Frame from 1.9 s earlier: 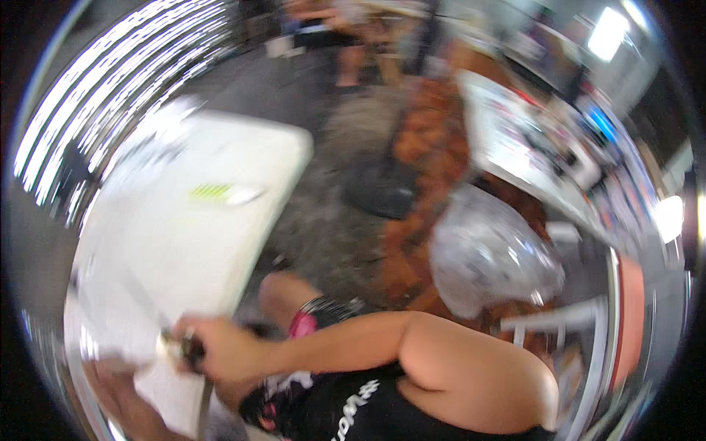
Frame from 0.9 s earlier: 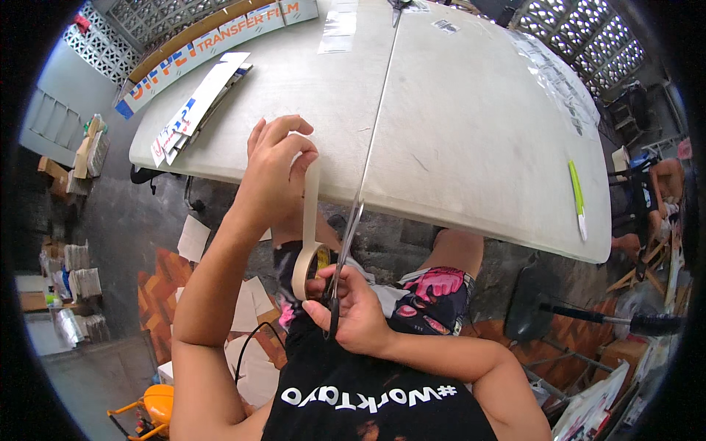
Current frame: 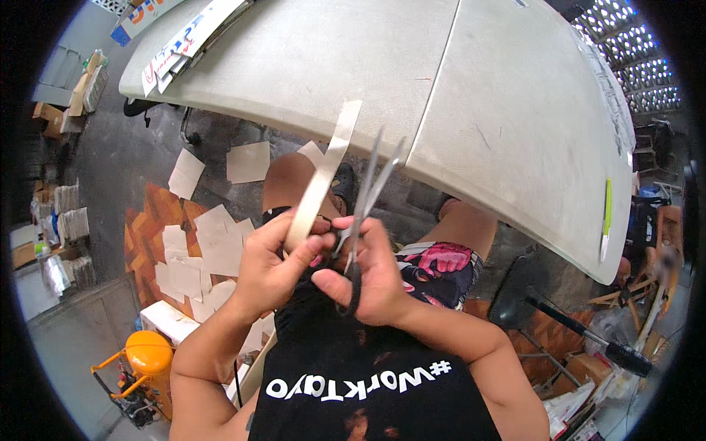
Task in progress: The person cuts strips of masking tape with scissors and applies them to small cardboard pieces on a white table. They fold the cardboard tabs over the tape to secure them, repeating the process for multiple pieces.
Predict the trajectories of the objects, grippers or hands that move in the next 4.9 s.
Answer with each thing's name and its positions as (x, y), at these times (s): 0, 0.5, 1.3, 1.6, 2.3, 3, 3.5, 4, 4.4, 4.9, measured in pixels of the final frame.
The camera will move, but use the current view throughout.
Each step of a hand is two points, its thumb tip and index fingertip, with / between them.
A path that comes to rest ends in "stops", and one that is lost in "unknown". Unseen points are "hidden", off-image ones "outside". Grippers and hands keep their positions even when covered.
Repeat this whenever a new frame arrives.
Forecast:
black-handled scissors: (357, 224) (371, 31) (432, 184) (516, 105) (290, 51) (326, 17) (327, 15) (417, 203) (371, 217) (368, 226)
masking tape roll: (302, 229) (326, 224) (256, 208) (270, 127) (274, 141) (280, 162) (296, 215) (294, 217) (290, 229) (291, 241)
masking tape strip: hidden hidden hidden hidden hidden (296, 106) (299, 125) (294, 128) (292, 126) (293, 118)
left hand: (322, 241)/(325, 235) (329, 239)/(330, 254) (259, 233)/(262, 259) (267, 95)/(273, 142) (264, 137)/(274, 172) (274, 173)/(287, 199) (287, 194)/(295, 224) (281, 202)/(292, 205) (283, 197)/(292, 197) (289, 208)/(296, 211)
right hand: (316, 280)/(332, 222) (355, 80)/(401, 33) (428, 265)/(437, 197) (499, 141)/(522, 105) (320, 95)/(320, 42) (311, 68)/(355, 17) (314, 64)/(356, 14) (421, 270)/(424, 214) (376, 270)/(384, 226) (374, 275)/(382, 232)

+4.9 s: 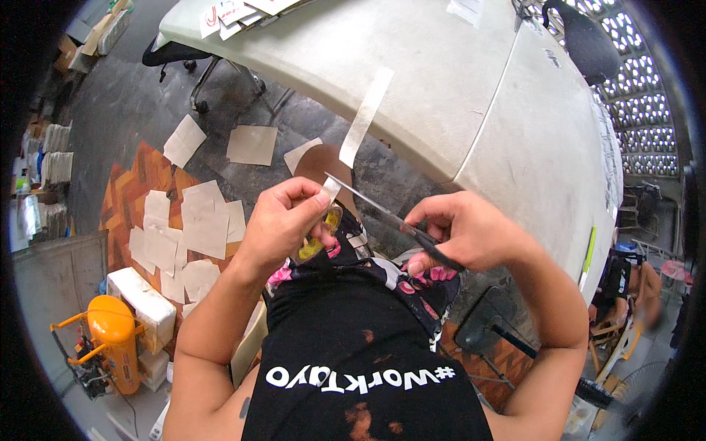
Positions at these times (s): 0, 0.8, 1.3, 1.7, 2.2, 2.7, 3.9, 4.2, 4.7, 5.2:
black-handled scissors: (404, 227) (467, 138) (453, 49) (419, 62) (432, 53) (501, 82) (423, 247) (391, 214) (428, 204) (491, 160)
masking tape roll: (320, 229) (411, 199) (387, 203) (379, 201) (364, 210) (364, 215) (344, 244) (358, 256) (403, 239) (407, 228)
masking tape strip: hidden hidden (423, 140) (407, 142) (394, 151) (405, 143) (416, 128) stops
left hand: (327, 196)/(330, 201) (401, 238)/(401, 218) (397, 197)/(391, 220) (396, 199)/(388, 218) (377, 208)/(366, 229) (368, 210)/(364, 196) (352, 211)/(352, 213) (365, 240)/(368, 238) (395, 274)/(392, 259) (395, 266)/(389, 245)
right hand: (407, 271)/(411, 235) (461, 204)/(471, 160) (453, 92)/(454, 62) (434, 88)/(436, 60) (403, 104)/(450, 59) (468, 128)/(508, 77) (417, 285)/(425, 247) (374, 251)/(391, 213) (436, 236)/(443, 203) (475, 203)/(490, 165)

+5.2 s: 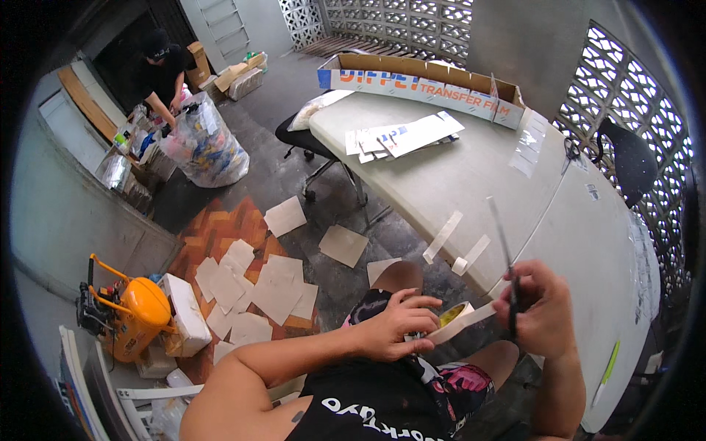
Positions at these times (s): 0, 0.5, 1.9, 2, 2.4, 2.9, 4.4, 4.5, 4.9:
black-handled scissors: (511, 276) (525, 223) (522, 205) (531, 210) (498, 352) (485, 358) (481, 336) (479, 340) (511, 328)
masking tape roll: (450, 323) (447, 312) (441, 319) (443, 318) (436, 322) (429, 324) (445, 358) (448, 358) (470, 354)
masking tape strip: (481, 313) (489, 281) (476, 277) (485, 276) (477, 280) (478, 281) (488, 271) stops
left hand: (434, 346)/(434, 334) (444, 334)/(439, 328) (433, 334)/(435, 332) (435, 331)/(438, 330) (435, 324)/(433, 331) (424, 324)/(424, 331) (439, 373)/(435, 370) (442, 374)/(438, 370) (448, 379)/(458, 364)
right hand: (497, 304)/(509, 278) (522, 251)/(524, 231) (497, 238)/(532, 214) (508, 244)/(544, 215) (488, 381)/(503, 361) (477, 388)/(487, 363) (462, 362)/(478, 337) (463, 363)/(478, 339) (493, 350)/(504, 330)

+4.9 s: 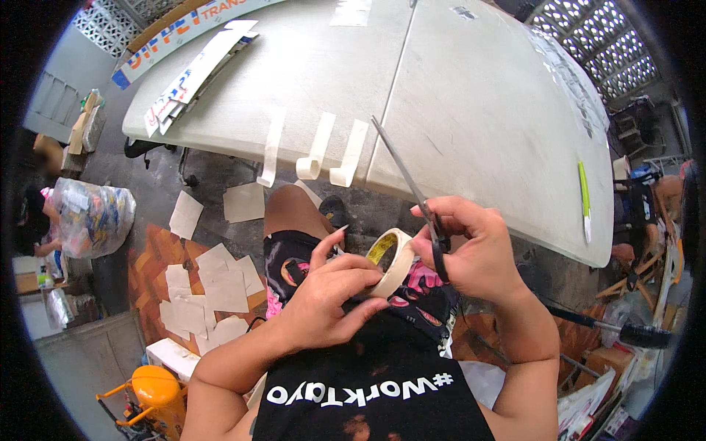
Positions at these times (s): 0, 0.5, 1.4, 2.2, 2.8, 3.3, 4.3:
black-handled scissors: (425, 207) (431, 191) (522, 139) (550, 154) (542, 172) (546, 173) (537, 169)
masking tape roll: (389, 262) (366, 280) (476, 181) (542, 163) (539, 174) (544, 176) (546, 175)
crumpled masking tape scrap: hidden (416, 251) (509, 181) (514, 171) (502, 151) (517, 149) (524, 150)
left hand: (382, 304)/(381, 283) (365, 278)/(358, 286) (445, 187)/(452, 164) (501, 176)/(510, 159) (503, 155)/(505, 144) (497, 146)/(515, 142) (506, 149)/(518, 144)
right hand: (416, 245)/(417, 214) (435, 238)/(429, 206) (527, 177)/(532, 155) (518, 160)/(534, 136) (508, 182)/(531, 154) (510, 184)/(531, 154) (506, 189)/(523, 156)

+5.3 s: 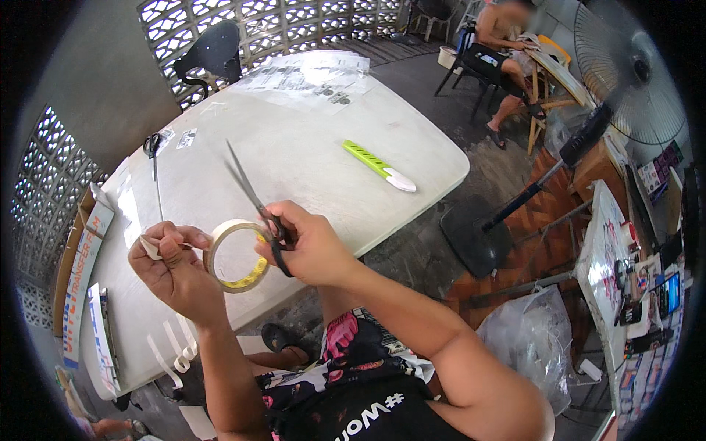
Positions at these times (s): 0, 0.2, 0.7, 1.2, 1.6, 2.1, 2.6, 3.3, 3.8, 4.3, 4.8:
black-handled scissors: (265, 214) (276, 212) (267, 215) (291, 231) (278, 227) (284, 220) (292, 228) (300, 203) (311, 288) (282, 390) (273, 366)
masking tape roll: (238, 256) (225, 254) (245, 277) (193, 288) (194, 293) (192, 278) (192, 278) (267, 284) (215, 364) (241, 388) (241, 371)
crumpled masking tape scrap: (151, 248) (163, 242) (172, 212) (186, 204) (202, 202) (143, 189) (177, 233) (232, 286) (180, 366) (217, 369) hidden
left hand: (166, 236)/(163, 236) (174, 234)/(167, 233) (196, 220)/(185, 221) (189, 203)/(183, 206) (207, 201)/(199, 201) (150, 191)/(157, 189) (179, 218)/(196, 228) (256, 269)/(247, 247) (180, 334)/(178, 336) (221, 358)/(217, 356) (197, 309)/(198, 307)
right hand: (259, 249)/(266, 216) (272, 254)/(285, 205) (275, 243)/(275, 215) (323, 263)/(312, 220) (314, 251)/(295, 212) (309, 246)/(300, 211) (298, 259)/(299, 226) (286, 236)/(283, 207) (284, 324)/(284, 287) (286, 415)/(265, 390) (263, 395)/(258, 364)

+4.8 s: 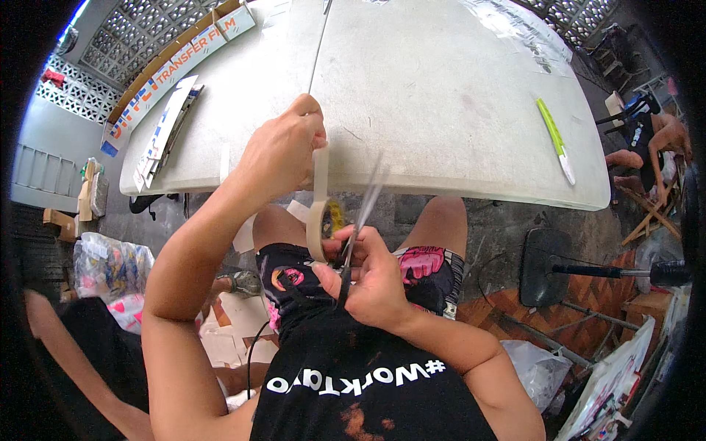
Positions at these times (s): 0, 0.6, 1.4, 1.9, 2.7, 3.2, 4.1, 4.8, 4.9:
black-handled scissors: (352, 245) (356, 234) (358, 200) (370, 206) (377, 185) (377, 176) (376, 177) (386, 112) (376, 112)
masking tape roll: (324, 229) (323, 231) (324, 210) (333, 213) (338, 207) (337, 200) (335, 201) (358, 129) (349, 127)
crumpled masking tape scrap: hidden hidden hidden hidden (283, 176) (286, 161) (279, 148) (298, 135) (301, 139)
left hand: (309, 143)/(312, 141) (297, 167)/(323, 148) (289, 186)/(323, 164) (292, 147)/(310, 132) (305, 176)/(310, 164) (309, 154)/(307, 142) (303, 152)/(302, 144) (333, 130)/(330, 125) (334, 131)/(330, 119)
right hand: (317, 268)/(336, 234) (318, 269)/(333, 233) (320, 224)/(337, 192) (332, 237)/(344, 200) (344, 222)/(346, 189) (344, 216)/(346, 185) (343, 217)/(346, 186) (363, 139)/(374, 110) (353, 138)/(362, 108)

